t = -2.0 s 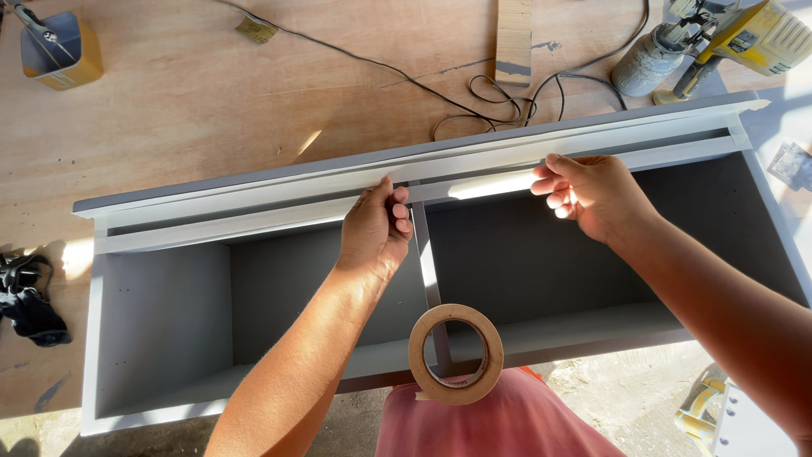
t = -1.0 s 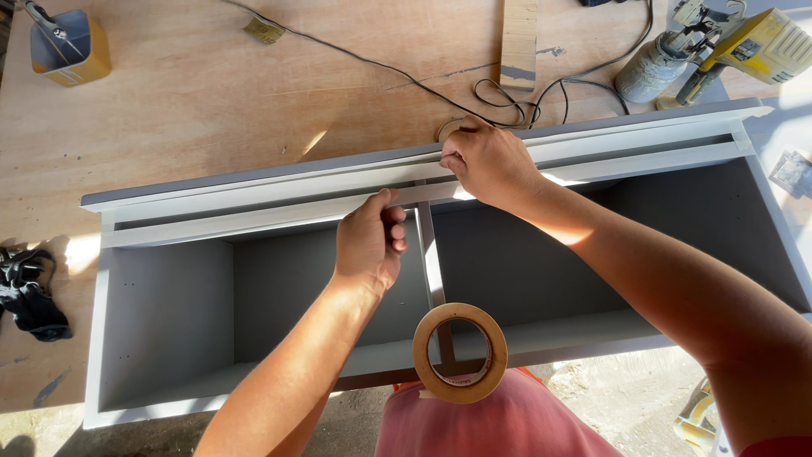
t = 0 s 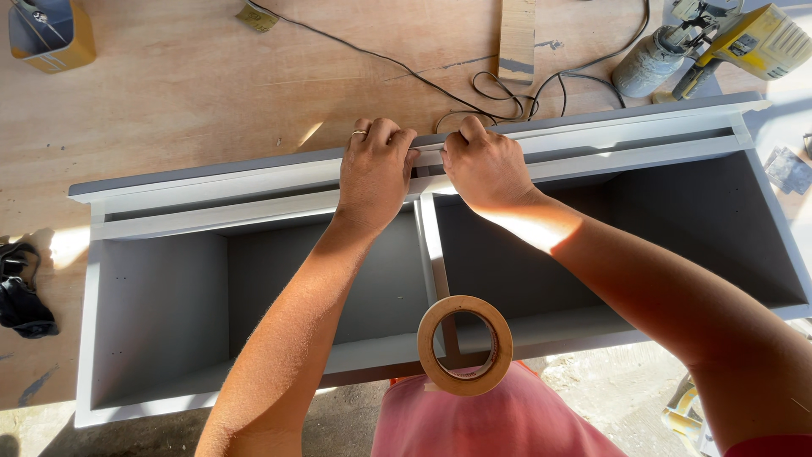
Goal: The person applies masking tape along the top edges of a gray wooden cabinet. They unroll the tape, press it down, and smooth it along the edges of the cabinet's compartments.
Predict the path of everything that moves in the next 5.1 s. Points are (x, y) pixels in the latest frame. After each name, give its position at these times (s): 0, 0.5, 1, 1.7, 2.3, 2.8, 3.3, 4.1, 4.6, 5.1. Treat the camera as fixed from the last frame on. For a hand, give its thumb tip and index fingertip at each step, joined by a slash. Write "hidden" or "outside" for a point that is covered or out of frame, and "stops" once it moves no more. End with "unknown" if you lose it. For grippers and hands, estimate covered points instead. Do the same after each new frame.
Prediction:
left hand: (412, 151)/(409, 141) (415, 153)/(412, 140) (468, 146)/(459, 134) (525, 144)/(514, 134) (546, 141)/(523, 136) (569, 141)/(548, 130) (557, 141)/(529, 134) (360, 163)/(348, 163) (269, 176)/(257, 173) (179, 186)/(164, 185)
right hand: (452, 150)/(464, 159) (487, 143)/(492, 134) (514, 142)/(516, 119) (564, 136)/(566, 113) (632, 126)/(636, 110) (674, 119)/(680, 102) (656, 121)/(659, 100) (427, 151)/(425, 137) (334, 164)/(332, 149) (255, 177)/(255, 162)

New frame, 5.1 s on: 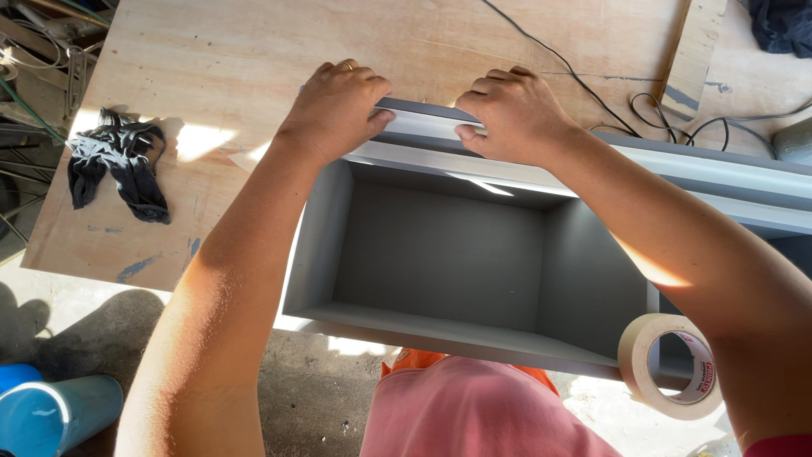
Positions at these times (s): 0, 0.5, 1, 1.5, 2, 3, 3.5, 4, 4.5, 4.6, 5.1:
roll of beige masking tape: (670, 366) (670, 366) (670, 366) (670, 366) (670, 366) (670, 366) (670, 366) (670, 366) (678, 376) (678, 393) (520, 255)
left hand: (391, 116)/(375, 110) (323, 102)/(324, 99) (320, 103)/(307, 100) (317, 111)/(313, 108) (314, 98)/(313, 70) (313, 100)/(319, 88) (263, 116)/(277, 68) (628, 381)/(636, 364) (624, 391)/(624, 390) (629, 403)/(630, 409) (421, 256)/(430, 267)
right hand: (465, 129)/(471, 114) (392, 112)/(402, 100) (359, 113)/(372, 100) (346, 108)/(361, 94) (351, 112)/(351, 91) (506, 134)/(492, 110) (731, 167)/(682, 143) (732, 411)/(724, 368) (714, 420)/(707, 400) (719, 435)/(706, 403) (539, 281)/(532, 241)

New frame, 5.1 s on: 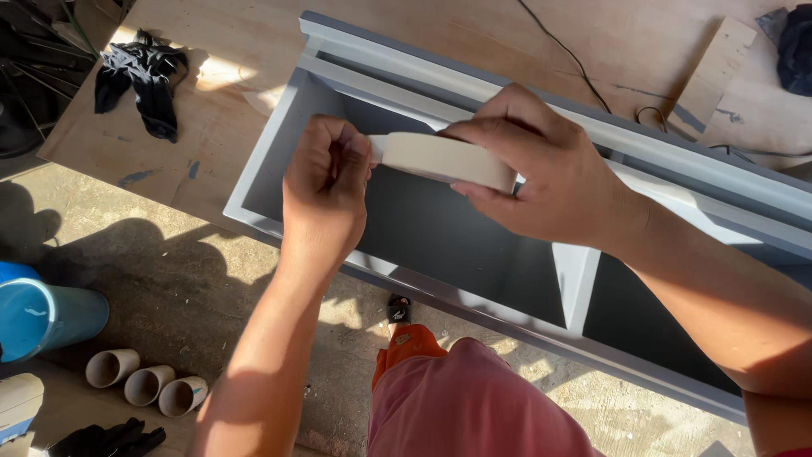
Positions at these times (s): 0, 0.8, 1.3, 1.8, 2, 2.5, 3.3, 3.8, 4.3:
roll of beige masking tape: (447, 161) (457, 52) (455, 48) (458, 61) (459, 61) (455, 64) (586, 127) (658, 153) (723, 186)
left hand: (356, 142)/(361, 154) (268, 32)/(278, 35) (290, 51)/(297, 58) (304, 54)/(303, 59) (303, 61)/(300, 60) (304, 81)/(286, 69) (295, 83)/(314, 56) (302, 84)/(309, 53) (304, 87)/(307, 52)
right hand: (458, 185)/(450, 136) (453, 50)/(452, 19) (443, 43)/outside (452, 61)/(442, 12) (465, 71)/(442, 0) (452, 67)/(463, 32) (597, 120)/(592, 79) (672, 155)/(694, 123) (757, 182)/(760, 143)

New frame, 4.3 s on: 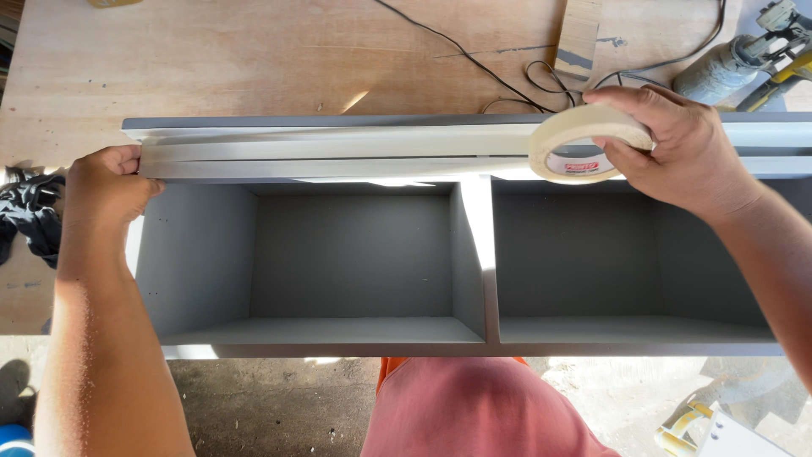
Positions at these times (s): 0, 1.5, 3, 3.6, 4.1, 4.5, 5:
roll of beige masking tape: (590, 145) outside outside outside outside outside outside
left hand: (157, 190)/(149, 152) (179, 172)/(158, 130) (734, 174)/(741, 112) (727, 178)/(750, 112) (721, 179)/(743, 113) (719, 178)/(747, 113) (726, 193)/(750, 125)
right hand: (611, 136)/(599, 100) outside outside outside outside outside outside

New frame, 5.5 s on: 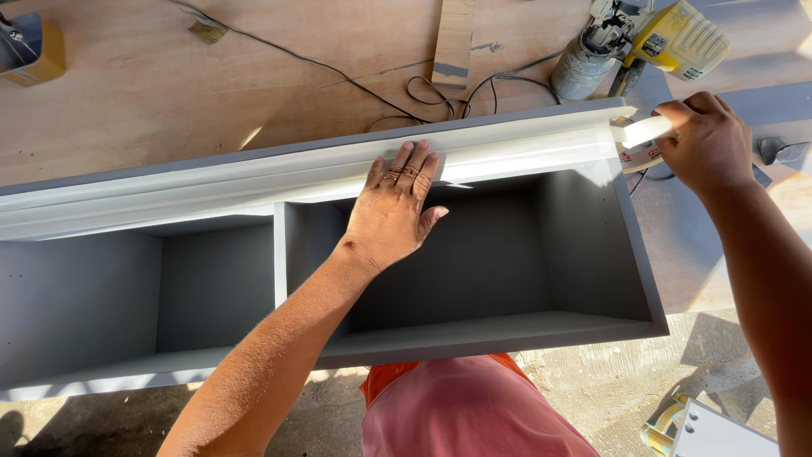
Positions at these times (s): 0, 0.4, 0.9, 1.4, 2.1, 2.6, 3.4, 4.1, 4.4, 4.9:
roll of beige masking tape: (646, 142) (648, 142) (650, 144) (645, 144) (642, 155) (667, 143) (653, 162) (636, 286) (631, 279) (693, 274)
left hand: (443, 207)/(432, 156) (376, 223)/(367, 176) (418, 209)/(401, 162) (531, 207)/(498, 147) (598, 194)/(611, 137) (593, 180)/(623, 126) (589, 186)/(611, 125) (595, 159)/(626, 110) (617, 156)/(610, 142) (599, 188)/(615, 131)
right hand: (669, 135)/(658, 111) (671, 137)/(660, 116) (673, 141)/(663, 117) (658, 142)/(659, 123) (637, 131)/(622, 127) (622, 124)/(613, 124) (585, 139)/(593, 141) (591, 252)/(598, 239) (628, 236)/(615, 240) (710, 233)/(698, 228)

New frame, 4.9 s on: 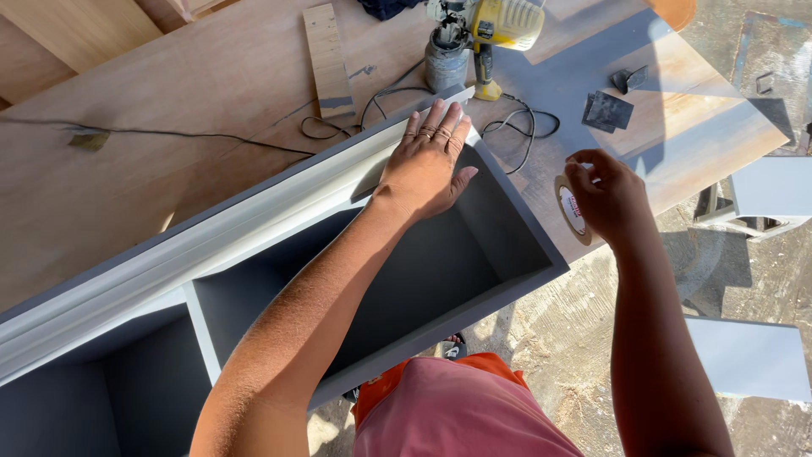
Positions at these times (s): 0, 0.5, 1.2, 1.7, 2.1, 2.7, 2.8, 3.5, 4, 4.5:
roll of beige masking tape: (575, 208) (550, 217) (345, 289) (243, 351) (162, 386) (104, 412) (57, 438) outside (111, 322) (292, 191)
left hand: (471, 164)/(464, 112) (377, 219)/(365, 171) (94, 373)/(77, 327) outside outside outside outside outside outside outside
right hand: (570, 169)/(565, 168) (549, 182)/(541, 171) (331, 257)/(328, 245) (227, 320)/(225, 307) (145, 354)/(144, 345) (96, 390)/(89, 374) (52, 422)/(46, 401) outside (133, 331)/(76, 295) (278, 190)/(260, 150)

